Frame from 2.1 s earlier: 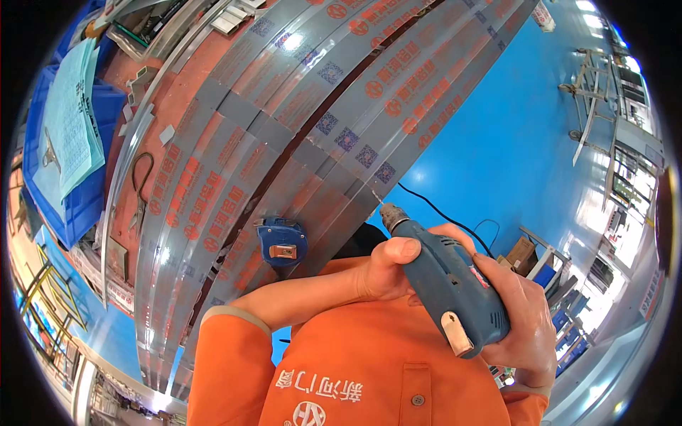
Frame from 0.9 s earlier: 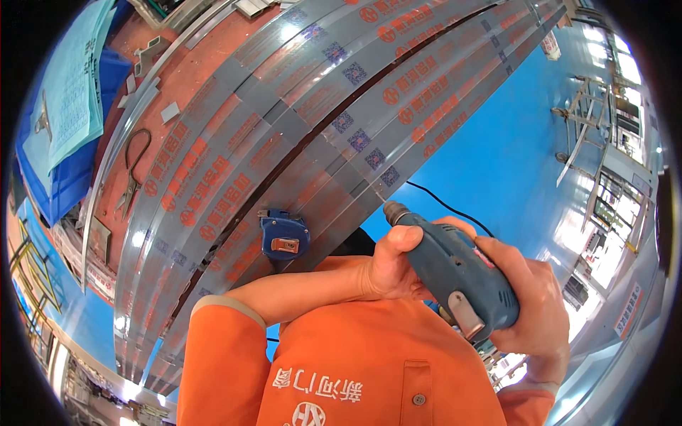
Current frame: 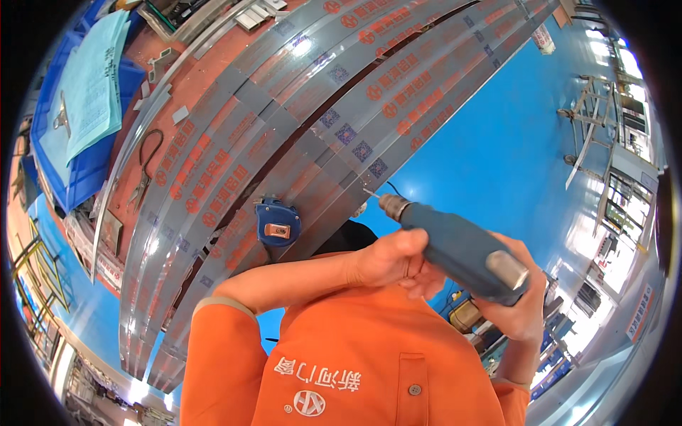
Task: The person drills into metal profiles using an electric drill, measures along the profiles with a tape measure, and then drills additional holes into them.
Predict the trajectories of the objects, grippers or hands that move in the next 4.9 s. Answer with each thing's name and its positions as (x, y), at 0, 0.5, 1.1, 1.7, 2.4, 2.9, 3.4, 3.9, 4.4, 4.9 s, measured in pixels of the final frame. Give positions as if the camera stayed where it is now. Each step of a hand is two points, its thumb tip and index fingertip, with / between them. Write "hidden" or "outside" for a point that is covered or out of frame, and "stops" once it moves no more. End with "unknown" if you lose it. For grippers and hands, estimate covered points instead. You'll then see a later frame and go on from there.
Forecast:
teal corded electric drill: (458, 250) (537, 193) (535, 193) (181, 300) (172, 318) stops
blue tape measure: (277, 223) (277, 223) (267, 209) (242, 400) (308, 266) (348, 234) (466, 67) (390, 193) (379, 208) (390, 193)
left hand: (417, 249)/(454, 254) (399, 265)/(406, 252) (282, 197)/(252, 212) (241, 416)/(217, 397) (337, 266)/(270, 226) (335, 196)/(332, 192) (338, 154)/(334, 163) (383, 154)/(378, 166) (370, 169)/(367, 178) (397, 157)/(391, 164)
right hand: (478, 301)/(487, 240) (528, 224)/(513, 183) (495, 202)/(501, 126) (222, 293)/(188, 304) (338, 257)/(320, 241) (461, 102)/(458, 95) (551, 47)/(536, 42) (523, 32)/(521, 36) (533, 30)/(529, 31) (541, 37)/(537, 38)

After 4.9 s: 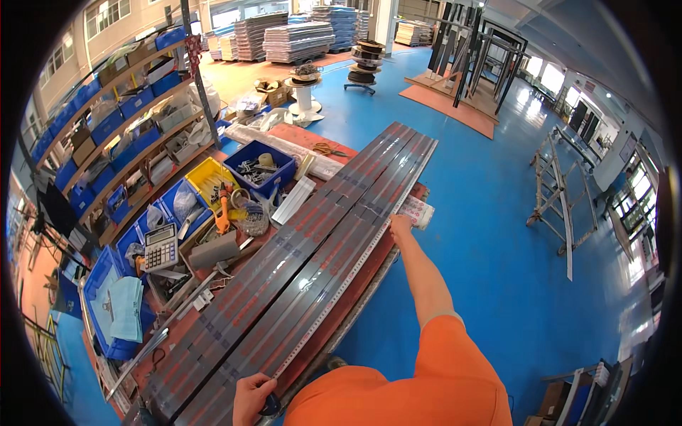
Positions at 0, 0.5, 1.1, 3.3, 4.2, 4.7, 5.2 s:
blue tape measure: (269, 404) (251, 414) (243, 422) stops
left hand: (272, 384)/(273, 388) (244, 396)/(241, 403) (243, 409)/(241, 417) (243, 412)/(239, 418) (244, 412)/(239, 418) (246, 413)/(241, 419) (241, 412)/(236, 408)
right hand: (411, 214)/(410, 217) (395, 217)/(397, 219) (302, 333)/(297, 330) (293, 392)/(272, 384) (295, 388)/(275, 383) (296, 389)/(276, 383) (287, 389)/(277, 384)

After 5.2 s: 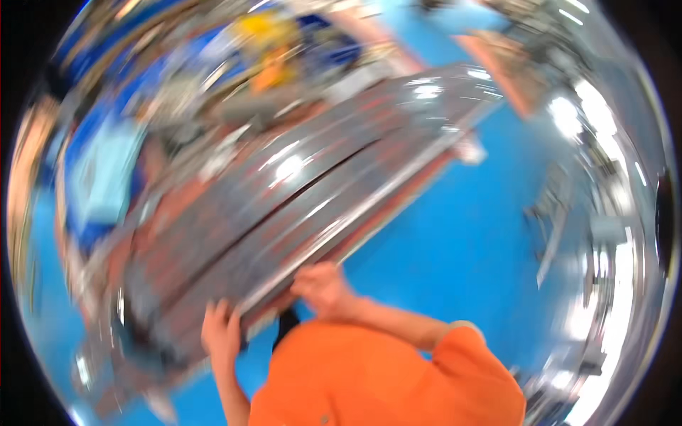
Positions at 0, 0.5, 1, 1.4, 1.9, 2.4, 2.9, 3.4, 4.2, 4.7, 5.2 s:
blue tape measure: (237, 334) (357, 231) (396, 210) (403, 206) (400, 205) (394, 217) (355, 251) (343, 265) (299, 290) (226, 296) (185, 298)
left hand: (238, 316)/(231, 310) (313, 278)/(315, 283) (308, 257)/(324, 271) (312, 251)/(329, 262) (317, 253)/(335, 262) (321, 269)/(333, 280) (362, 242)/(369, 254) (366, 249)/(381, 261) (308, 261)/(313, 270) (238, 277)/(233, 282) (189, 274)/(189, 271)
right hand: (307, 293)/(298, 286) (379, 316)/(380, 315) (304, 424)/(301, 423) (312, 372)/(315, 371) (324, 365)/(325, 363) (324, 365)/(324, 362) (317, 373)/(316, 370) (331, 360)/(329, 357) (342, 222)/(329, 220) (374, 133)/(373, 134) (395, 99)/(390, 102)

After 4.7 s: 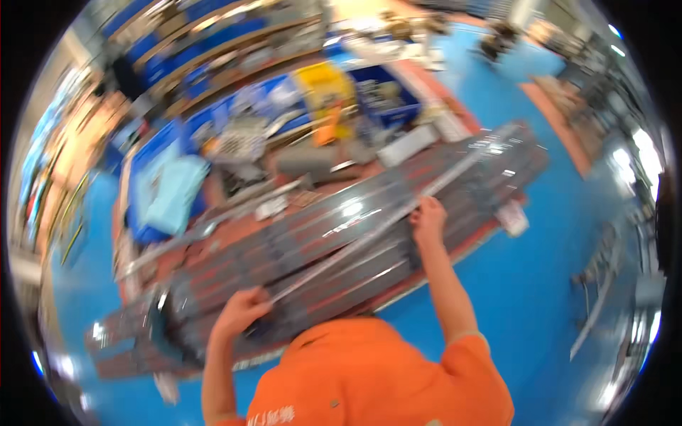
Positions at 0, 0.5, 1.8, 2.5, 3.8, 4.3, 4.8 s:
blue tape measure: (254, 322) (218, 312) (223, 283) stops
left hand: (268, 309)/(263, 312) (228, 293)/(229, 290) (232, 268)/(226, 273) (224, 262)/(220, 263) stops
right hand: (420, 200)/(418, 201) (448, 163)/(444, 166) (393, 172)/(396, 165) (326, 212)/(321, 206) stops

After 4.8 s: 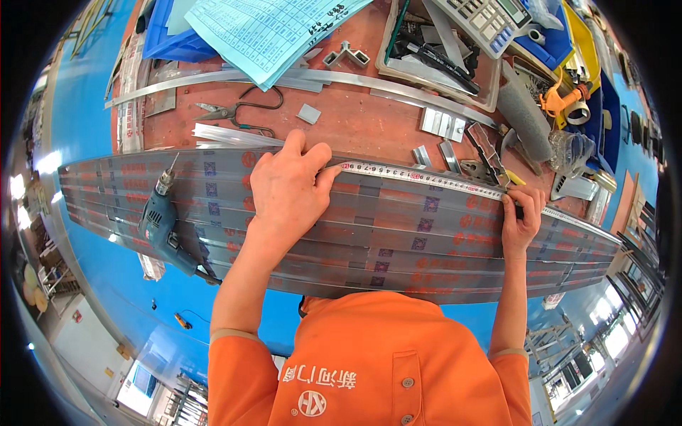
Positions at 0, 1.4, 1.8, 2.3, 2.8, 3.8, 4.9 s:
teal corded electric drill: (159, 226) (159, 226) (159, 226) (159, 226) (159, 226) (159, 226) (498, 263)
blue tape measure: (306, 181) (308, 241) (303, 314) (291, 315) (279, 326) (236, 361) (255, 293)
left hand: (328, 167)/(316, 169) (333, 202)/(320, 204) (313, 266)/(306, 267) (320, 299)/(313, 298) (289, 284)/(281, 283) (215, 341)/(222, 340) (226, 278)/(238, 281)
right hand: (504, 197)/(509, 195) (505, 214)/(513, 216) (523, 264)/(536, 270) (508, 279)/(518, 285) (491, 289)/(504, 295) (196, 252)/(189, 217) (479, 280)/(498, 274)

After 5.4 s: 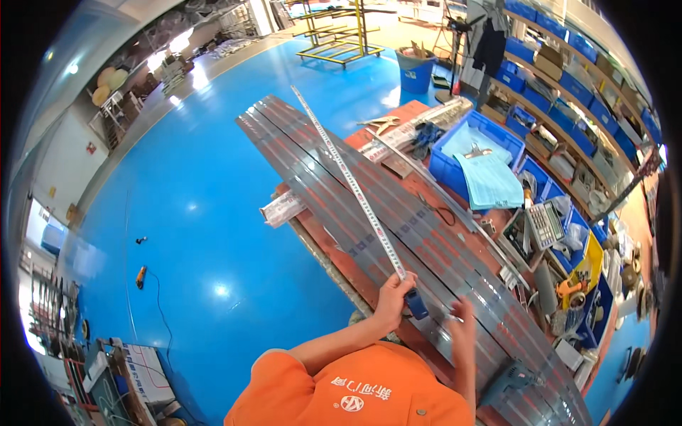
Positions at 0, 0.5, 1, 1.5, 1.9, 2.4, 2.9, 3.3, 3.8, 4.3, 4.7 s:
blue tape measure: (416, 304) (422, 298) (456, 299) (453, 296) (450, 312) (478, 326) (478, 329) (479, 329) (485, 323) (487, 320) (482, 333)
left hand: (398, 273)/(404, 276) (354, 207)/(360, 214) (333, 171)/(338, 174) (319, 167)/(322, 170) (328, 176)/(327, 179) (350, 193)/(344, 197) (350, 193)/(342, 198) (348, 191)/(340, 196) (358, 197)/(350, 198) (441, 288)/(450, 282) (432, 291)/(444, 288)
right hand: (447, 325)/(459, 303) (418, 311)/(419, 286) (451, 315)/(450, 289) (449, 312)/(451, 287) (450, 322)/(454, 297) (477, 337)/(480, 313) (475, 336)/(481, 312) (478, 336)/(482, 312) (481, 331)/(482, 313) (484, 331)/(483, 313) (477, 346)/(477, 320)

